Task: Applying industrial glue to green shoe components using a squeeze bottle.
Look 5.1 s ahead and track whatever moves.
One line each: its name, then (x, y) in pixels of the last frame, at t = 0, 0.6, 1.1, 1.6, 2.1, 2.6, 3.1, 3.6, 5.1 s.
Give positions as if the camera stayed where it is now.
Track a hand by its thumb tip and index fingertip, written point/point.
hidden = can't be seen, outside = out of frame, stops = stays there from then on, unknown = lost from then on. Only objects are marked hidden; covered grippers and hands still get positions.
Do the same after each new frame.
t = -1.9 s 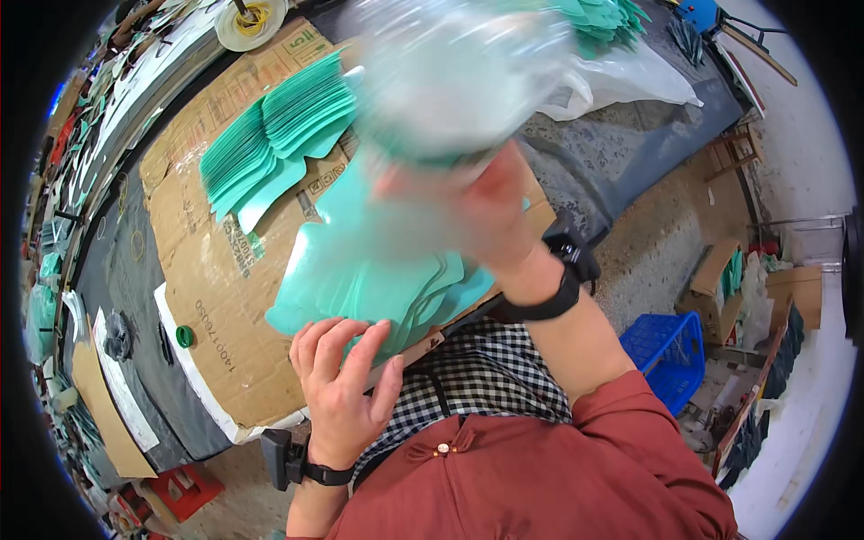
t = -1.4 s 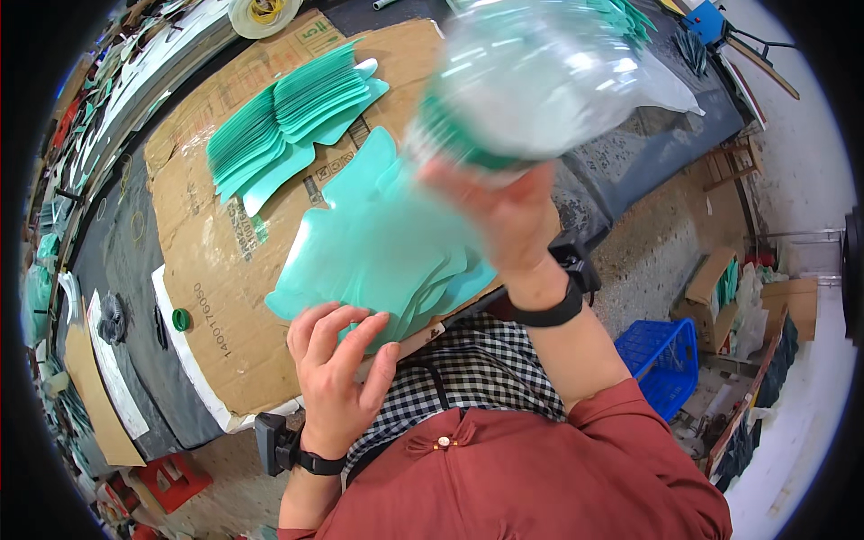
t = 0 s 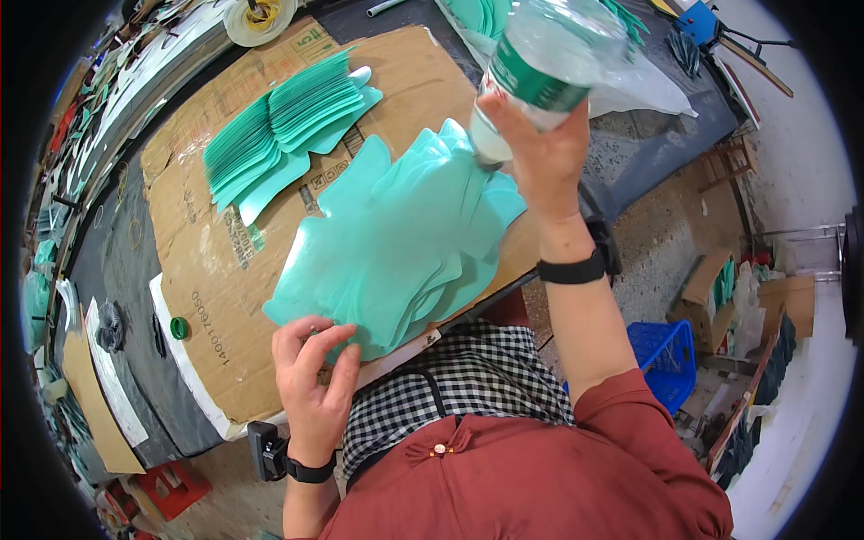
clear plastic glue bottle with green label: (537, 74) (484, 263) (520, 313) (501, 224) (538, 76) (504, 161) (553, 235) (543, 96) (574, 155)
flat green shoe component: hidden hidden hidden hidden hidden hidden hidden (279, 180) (270, 208)
left hand: (353, 351)/(345, 333) (318, 349)/(314, 333) (301, 351)/(297, 341) (290, 347)/(286, 335) (273, 324)/(269, 315) (261, 308)/(259, 299) (228, 306)/(225, 297) (265, 234)/(248, 214) (186, 259)/(176, 230)
right hand: (480, 103)/(523, 68) (359, 282)/(384, 187) (422, 295)/(405, 243) (366, 249)/(385, 185) (462, 120)/(501, 74) (378, 247)/(402, 161) (450, 248)/(457, 177) (486, 133)/(518, 81) (530, 175)/(562, 110)

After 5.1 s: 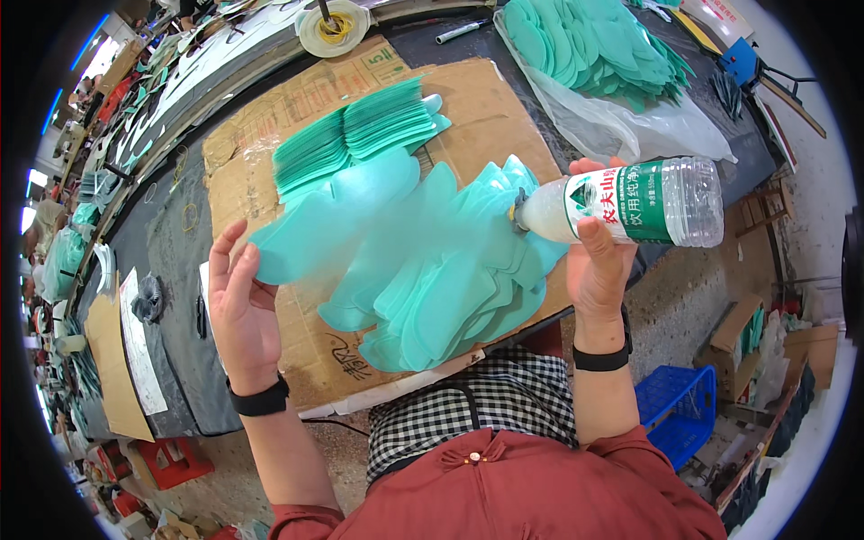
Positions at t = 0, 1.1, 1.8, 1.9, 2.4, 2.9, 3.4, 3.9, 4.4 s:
clear plastic glue bottle with green label: (624, 202) (598, 251) (609, 298) (553, 383) (453, 459) (601, 266) (529, 384) (363, 470) (534, 414)
left hand: (251, 251)/(243, 222) (397, 350)/(396, 332) (388, 349)/(394, 330) (384, 346)/(381, 322) (342, 348)/(332, 316) (363, 351)/(361, 335) (341, 349)/(340, 331) (324, 353)/(324, 334) (331, 348)/(332, 330)
right hand: (586, 219)/(615, 158) (518, 275)/(550, 181) (511, 330)/(558, 227) (501, 377)/(517, 247) (427, 416)/(409, 379) (577, 277)/(556, 200) (441, 359)/(459, 287) (370, 427)/(338, 408) (451, 402)/(454, 360)

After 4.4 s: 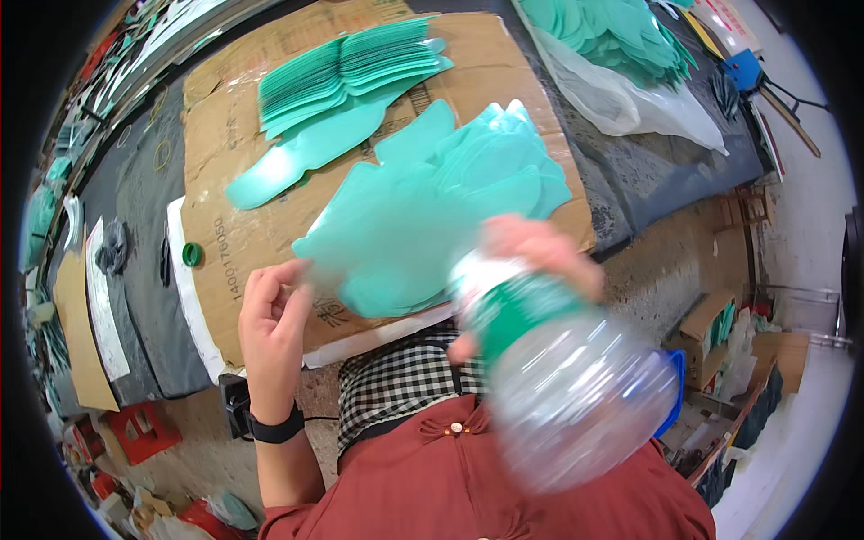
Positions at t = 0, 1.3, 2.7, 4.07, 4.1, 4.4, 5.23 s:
clear plastic glue bottle with green label: (547, 358) (656, 193) (573, 59) (454, 410) (485, 388) (599, 139) (618, 157)
flat green shoe component: hidden (385, 89) (398, 195) stops
left hand: (304, 291)/(306, 271) (340, 258)/(338, 229) (422, 311)/(431, 270) (319, 298)/(315, 279) (315, 297)/(312, 278) (302, 288)/(301, 269) (230, 225)/(216, 206)
right hand: (448, 345)/(460, 290) (669, 191)/(660, 167) (509, 108)/(530, 58) (410, 349)/(397, 275) (427, 340)/(428, 230) (482, 198)/(525, 93) (525, 173)/(553, 120)

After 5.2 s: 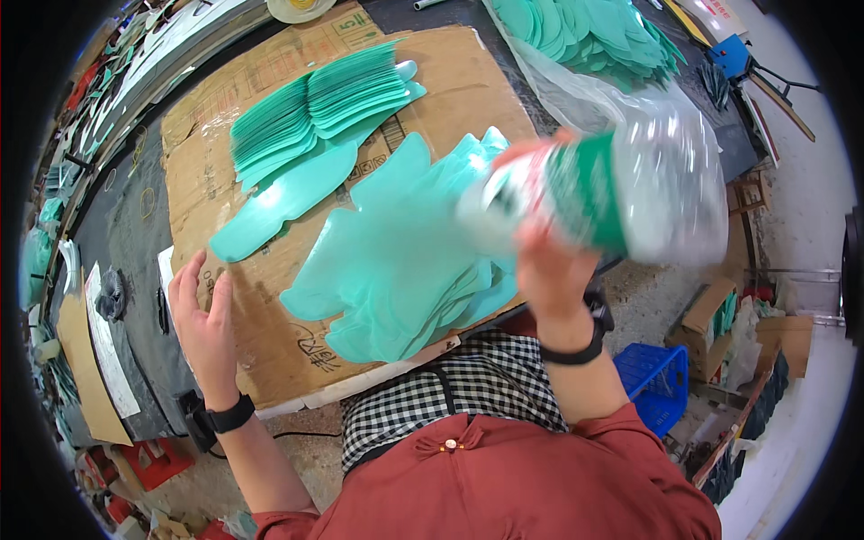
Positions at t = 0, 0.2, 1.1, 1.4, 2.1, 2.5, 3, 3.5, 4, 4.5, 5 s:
clear plastic glue bottle with green label: (601, 196) (479, 418) (351, 429) (455, 248) (615, 98) (583, 129) (565, 100) (575, 204) (318, 455) (517, 268) (563, 143)
flat green shoe component: (305, 184) (305, 184) (305, 179) (263, 207) (356, 232) (380, 231) stops
left hand: (218, 276)/(203, 257) (218, 265)/(203, 249) (225, 252)/(206, 235) (210, 251)/(201, 235) (228, 330)/(227, 301) (368, 325)/(362, 306) (366, 333)/(361, 310) (340, 343)/(343, 321) (293, 351)/(293, 323) (329, 345)/(333, 323) (312, 347)/(318, 324)
right hand: (500, 223)/(530, 156) (393, 382)/(380, 306) (376, 397)/(354, 277) (373, 389)/(363, 240) (571, 107)/(602, 88) (494, 199)/(541, 124) (474, 164)/(510, 97) (462, 251)/(481, 182) (342, 406)/(294, 362) (411, 290)/(420, 192) (480, 224)/(505, 147)

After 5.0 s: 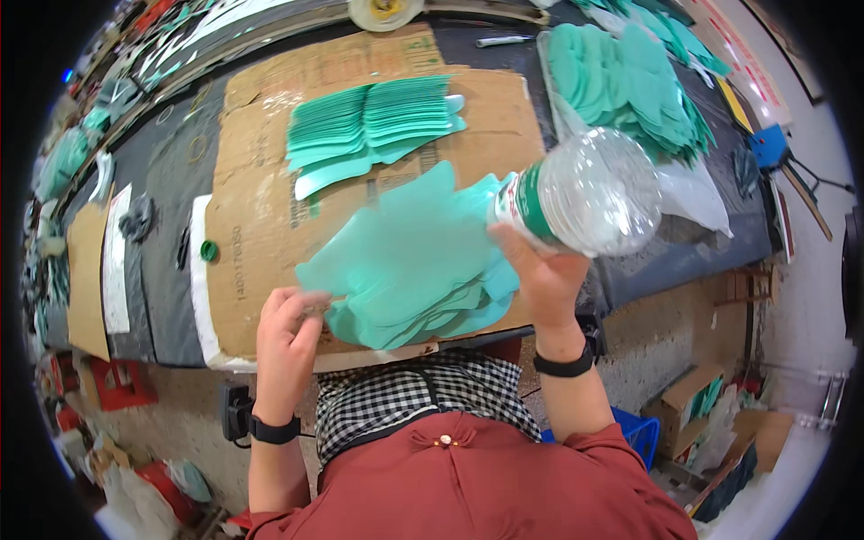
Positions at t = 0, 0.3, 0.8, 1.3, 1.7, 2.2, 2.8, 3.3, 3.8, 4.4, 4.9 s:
clear plastic glue bottle with green label: (567, 200) (312, 381) (490, 196) (510, 264) (522, 287) (582, 233) (635, 248) (591, 273) (467, 210) (515, 259) (475, 291)
flat green shoe component: (391, 236) (391, 236) (391, 236) (391, 236) (391, 236) (399, 237) (420, 243) (384, 245) stops
left hand: (312, 318)/(323, 300) (288, 346)/(292, 323) (280, 344)/(286, 323) (327, 332)/(337, 313) (335, 322)/(348, 307) (338, 312)/(343, 306) (323, 281)/(322, 273) (382, 351)/(397, 339) (391, 356)/(405, 340) (386, 350)/(400, 336) (312, 314)/(313, 301)
right hand: (481, 252)/(517, 193) (333, 371)/(309, 321) (423, 252)/(455, 186) (432, 273)/(446, 214) (448, 283)/(503, 226) (480, 260)/(517, 214) (621, 248)/(633, 227) (495, 297)/(537, 226) (447, 230)/(482, 178) (463, 262)/(489, 206) (401, 310)/(398, 255)

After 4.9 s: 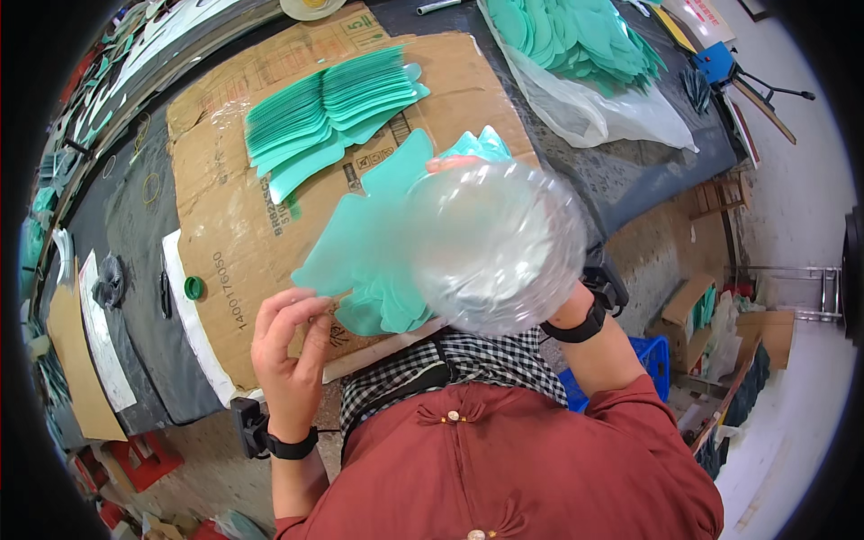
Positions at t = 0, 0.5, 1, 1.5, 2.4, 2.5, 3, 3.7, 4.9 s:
clear plastic glue bottle with green label: (493, 246) (554, 197) (575, 128) (561, 109) (488, 139) (390, 326) (480, 375) (590, 91) (594, 119)
left hand: (323, 318)/(321, 304) (318, 315)/(315, 299) (342, 315)/(343, 297) (347, 315)/(350, 299) (315, 313)/(313, 299) (311, 316)/(308, 303) (306, 313)/(304, 301) (303, 305)/(302, 293) (225, 222)/(215, 195)
right hand: (420, 285)/(409, 229) (493, 224)/(484, 167) (514, 171)/(529, 133) (500, 155)/(526, 112) (418, 250)/(426, 180) (412, 286)/(394, 219) (443, 304)/(423, 258) (532, 122)/(551, 95) (542, 144)/(552, 117)

